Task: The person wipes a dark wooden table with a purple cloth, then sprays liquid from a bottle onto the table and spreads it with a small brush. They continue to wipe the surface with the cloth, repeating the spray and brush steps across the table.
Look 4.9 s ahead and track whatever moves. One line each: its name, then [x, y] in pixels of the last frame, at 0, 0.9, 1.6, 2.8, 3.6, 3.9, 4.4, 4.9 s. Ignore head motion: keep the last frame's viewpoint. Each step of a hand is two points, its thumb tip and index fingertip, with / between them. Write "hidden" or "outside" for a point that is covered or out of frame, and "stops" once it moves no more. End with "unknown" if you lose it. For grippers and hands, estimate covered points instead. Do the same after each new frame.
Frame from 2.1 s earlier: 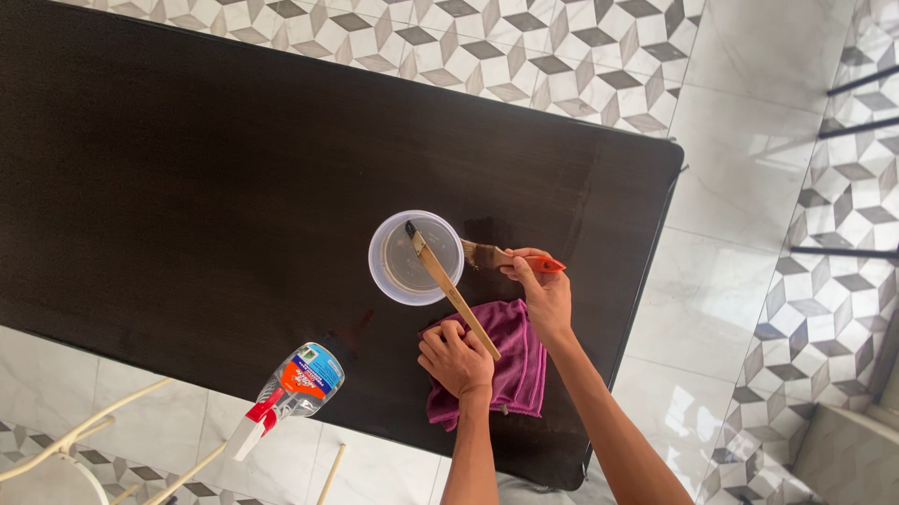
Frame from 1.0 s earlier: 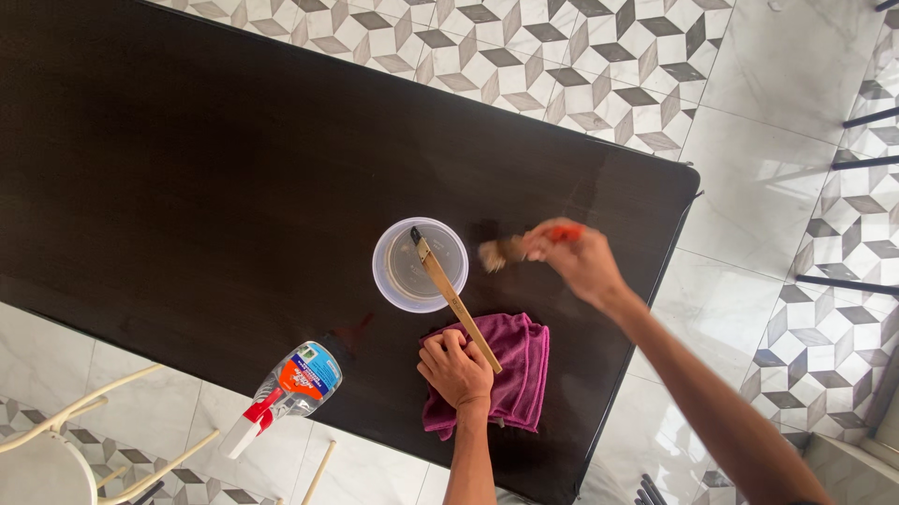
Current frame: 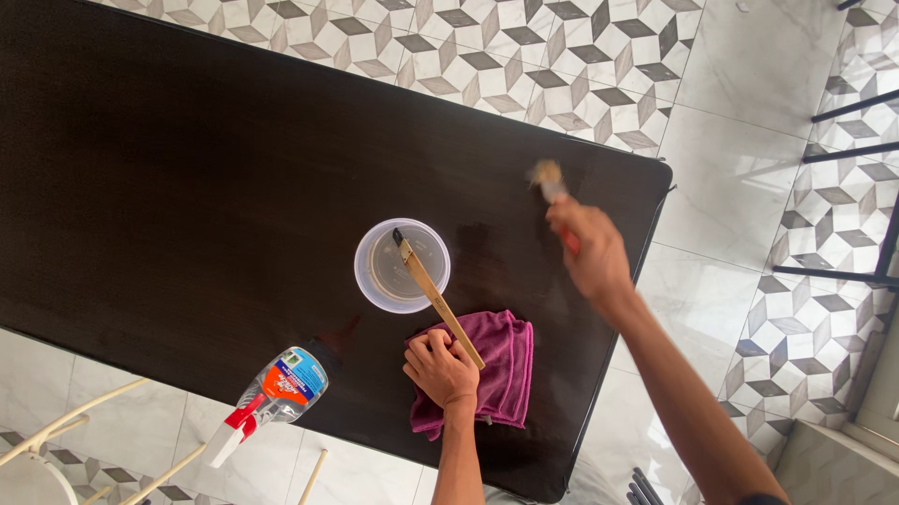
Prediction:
small red-handled paintbrush: [559, 206] [606, 194] [634, 206] [635, 326] [636, 261] [601, 325] [601, 234] [585, 246]
right hand: [565, 240]/[554, 224] [600, 222]/[596, 209] [627, 237]/[623, 224] [626, 346]/[627, 330] [630, 292]/[626, 268] [598, 350]/[593, 331] [595, 261]/[590, 245] [583, 275]/[574, 259]

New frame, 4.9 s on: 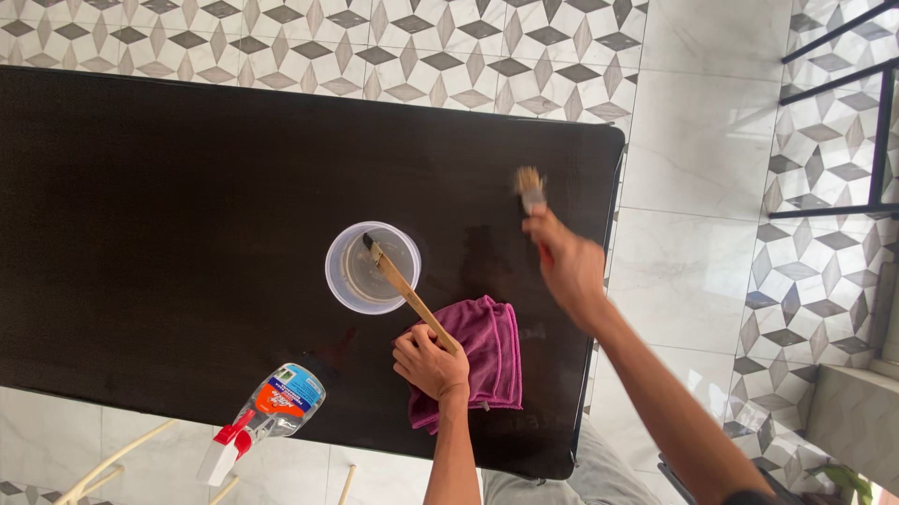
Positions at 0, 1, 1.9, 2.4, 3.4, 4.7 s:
small red-handled paintbrush: [538, 216] [521, 164] [497, 164] [484, 281] [471, 219] [449, 249]
right hand: [542, 244]/[530, 230] [524, 187]/[515, 175] [504, 192]/[494, 179] [510, 305]/[490, 289] [491, 244]/[477, 231] [477, 271]/[465, 262]

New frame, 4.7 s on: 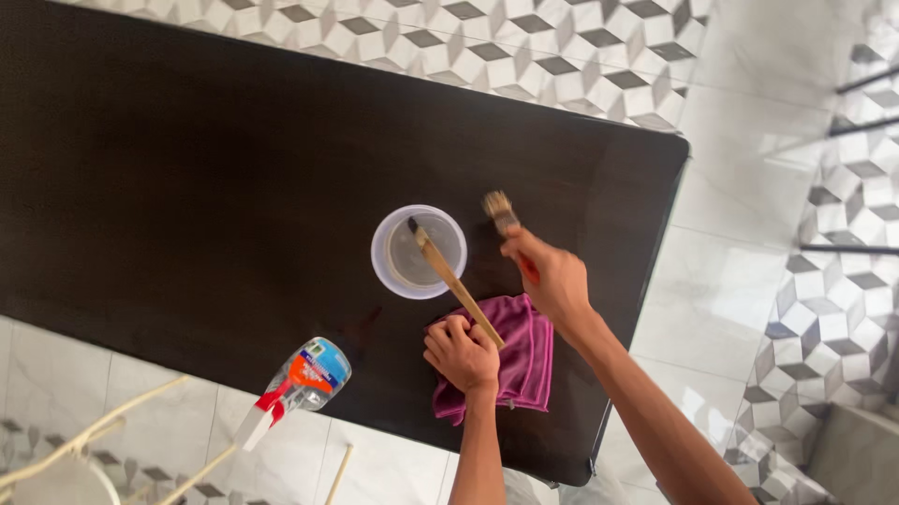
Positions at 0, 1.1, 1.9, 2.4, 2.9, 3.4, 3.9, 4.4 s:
small red-handled paintbrush: [513, 236] [408, 413] [469, 351] [453, 358] [430, 353] stops
purple cloth: [503, 356] [503, 356] [503, 356] [523, 366] [510, 349] [537, 368] [560, 321] [563, 325]
long wooden-handled brush: [455, 283] [455, 283] [500, 323] [463, 349] [442, 357] stops
round clear plastic container: [419, 251] [419, 251] [464, 293] [444, 304] [431, 307] stops
left hand: [469, 331]/[466, 336] [457, 404]/[457, 385] [456, 302]/[466, 295] [417, 299]/[424, 290] [472, 359]/[448, 351] [498, 371]/[483, 357] [516, 352]/[502, 331] [521, 353]/[514, 339]
right hand: [523, 266]/[514, 256] [438, 302]/[448, 283] [564, 451]/[568, 436] [557, 427]/[571, 406] [543, 388]/[563, 381] [599, 377]/[590, 370] [619, 373]/[624, 357] [625, 355]/[611, 353]

